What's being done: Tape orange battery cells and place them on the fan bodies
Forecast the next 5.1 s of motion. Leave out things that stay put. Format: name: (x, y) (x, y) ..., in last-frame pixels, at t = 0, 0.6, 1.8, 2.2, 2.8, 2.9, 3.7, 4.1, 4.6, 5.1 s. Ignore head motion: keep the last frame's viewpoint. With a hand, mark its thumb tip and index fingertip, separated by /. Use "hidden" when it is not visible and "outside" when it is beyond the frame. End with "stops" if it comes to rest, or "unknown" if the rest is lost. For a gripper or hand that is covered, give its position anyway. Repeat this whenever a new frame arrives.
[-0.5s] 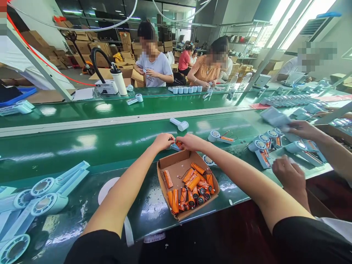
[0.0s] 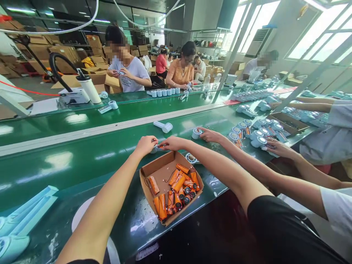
white tape roll: (88, 218) (88, 218) (88, 218) (88, 218) (88, 220) (88, 217) (110, 221) (123, 230) (152, 221) (149, 210)
light blue fan body: (157, 148) (153, 139) (161, 135) (164, 134) (181, 129) stops
orange battery cell: (162, 147) (158, 137) (174, 136) stops
orange battery cell: hidden hidden hidden hidden hidden hidden hidden (179, 168) (183, 184) (177, 201)
left hand: (156, 143)/(159, 143) (146, 135)/(147, 137) (155, 145)/(156, 135) (158, 147)/(160, 136) (79, 248)/(89, 228) (85, 244)/(93, 228) (111, 243)/(108, 220) (113, 253)/(125, 233) (144, 239)/(156, 227) (148, 228)/(160, 217)
right hand: (161, 150)/(158, 148) (159, 137)/(160, 139) unknown

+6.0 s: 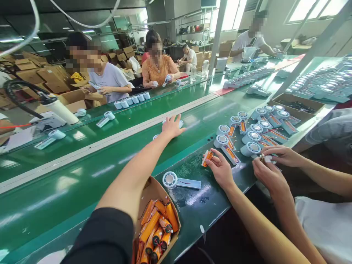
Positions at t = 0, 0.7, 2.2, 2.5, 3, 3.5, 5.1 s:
white tape roll: (55, 258) (55, 258) (55, 258) (55, 258) (55, 258) (55, 258) outside
light blue fan body: (177, 122) (174, 119) hidden (117, 179) (119, 176) (110, 171) (128, 167)
orange battery cell: (207, 158) (204, 159) (116, 178) (123, 175) (123, 175) (119, 165) (137, 152)
left hand: (184, 131)/(179, 120) (187, 130)/(186, 120) unknown
right hand: (205, 162)/(208, 152) (202, 162)/(212, 168) (125, 174)/(124, 165) (131, 172)/(128, 168) (130, 176)/(134, 173) (139, 158)/(141, 159) (93, 243)/(109, 216)

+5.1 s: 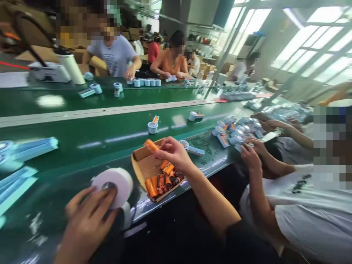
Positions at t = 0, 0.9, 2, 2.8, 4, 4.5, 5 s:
white tape roll: (113, 187) (135, 201) (90, 214) (90, 214) hidden hidden hidden
light blue fan body: (191, 148) (191, 148) hidden (142, 135) hidden hidden (156, 126)
orange battery cell: (153, 147) (171, 159) (196, 133) (144, 128) hidden hidden (161, 123)
left hand: (114, 209)/(117, 193) (129, 215)/(133, 204) unknown
right hand: (152, 154)/(153, 147) (172, 157)/(171, 150) (187, 137)/(187, 131) (146, 135)/(143, 133) unknown

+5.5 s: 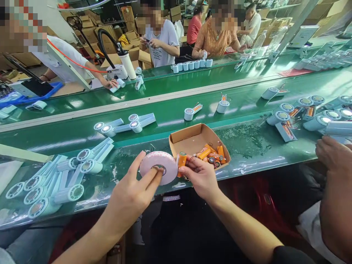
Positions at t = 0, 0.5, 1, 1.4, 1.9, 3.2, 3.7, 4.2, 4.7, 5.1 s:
white tape roll: (158, 167) (136, 171) (136, 171) (136, 171) hidden (147, 167) (161, 174) (142, 166) (149, 173) (130, 159)
light blue fan body: (141, 123) (141, 123) (151, 117) (176, 119) (175, 118) (193, 111) stops
orange battery cell: (181, 164) (230, 133) (228, 132) (184, 109) (179, 120) (199, 109) stops
orange battery cell: hidden hidden hidden hidden hidden (185, 144) (177, 163) (166, 160) (200, 142) (223, 124)
left hand: (151, 178)/(163, 174) (137, 160)/(136, 155) (151, 127)/(156, 126) (172, 125)/(174, 125) (178, 116)/(176, 118) (147, 181)/(149, 172) (163, 182)/(165, 175) (150, 177)/(149, 170) (156, 177)/(153, 169) (164, 124)/(163, 120)
right hand: (176, 170)/(174, 162) (231, 130)/(229, 124) (224, 134)/(228, 117) (180, 110)/(181, 106) (179, 127)/(178, 124) (181, 150)/(184, 138) (181, 164)/(191, 165) (175, 213)/(168, 193) (203, 142)/(202, 137) (223, 129)/(229, 118)

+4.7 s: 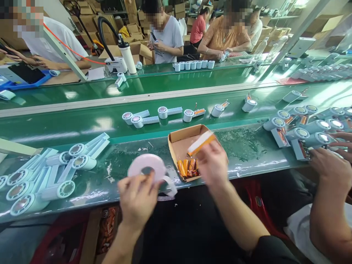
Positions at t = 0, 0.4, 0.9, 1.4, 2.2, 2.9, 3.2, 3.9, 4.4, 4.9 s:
white tape roll: (147, 172) (126, 156) (126, 156) (126, 156) (125, 170) (141, 169) (157, 172) (127, 166) (124, 162) (124, 162)
light blue fan body: (168, 112) (168, 112) (177, 112) (177, 112) (194, 100) stops
light blue fan body: (144, 121) (144, 121) (144, 121) (144, 121) (144, 121) (144, 121) (144, 121) (144, 121) (174, 117) (182, 123)
orange battery cell: (201, 143) (226, 125) (192, 98) (179, 111) (201, 103) stops
orange battery cell: hidden (192, 150) (192, 150) (192, 150) (192, 150) (190, 151) (184, 161) (260, 104) (220, 114) (185, 108)
left hand: (153, 176)/(151, 168) (163, 122)/(162, 118) (172, 113)/(173, 115) (176, 108)/(177, 111) (128, 182)/(129, 175) (137, 179)/(146, 173) (148, 180)/(160, 176) (137, 177)/(136, 171) (173, 121)/(174, 120) (174, 123)/(176, 126)
right hand: (204, 144)/(202, 139) (224, 132)/(230, 121) (191, 104)/(191, 100) (179, 116)/(178, 116) (177, 183)/(170, 166) (192, 153)/(188, 152) (182, 173)/(180, 155) (248, 116)/(257, 104) (221, 121)/(231, 117) (185, 118)/(182, 110)

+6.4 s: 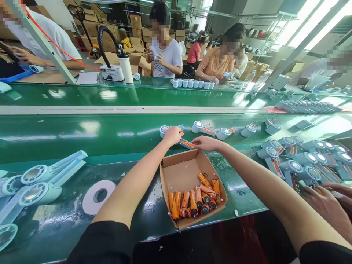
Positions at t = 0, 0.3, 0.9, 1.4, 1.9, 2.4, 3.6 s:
white tape roll: (100, 197) (100, 197) (100, 202) (97, 213) (126, 214) (146, 230) (173, 236)
light blue fan body: (184, 143) (187, 142) (189, 157) stops
orange battery cell: (188, 144) (191, 142) (196, 152) stops
orange battery cell: hidden hidden hidden hidden (178, 197) (190, 189) (187, 211)
left hand: (182, 134)/(181, 139) (183, 135)/(183, 140) (106, 205)/(109, 194) (93, 231)/(100, 221) (122, 225)/(129, 216) (134, 240)/(150, 231) (161, 239)/(174, 240)
right hand: (190, 148)/(188, 147) (187, 149)/(192, 150) (201, 149)/(200, 145) outside (173, 207)/(167, 197) (194, 190)/(187, 185) (186, 224)/(180, 205)

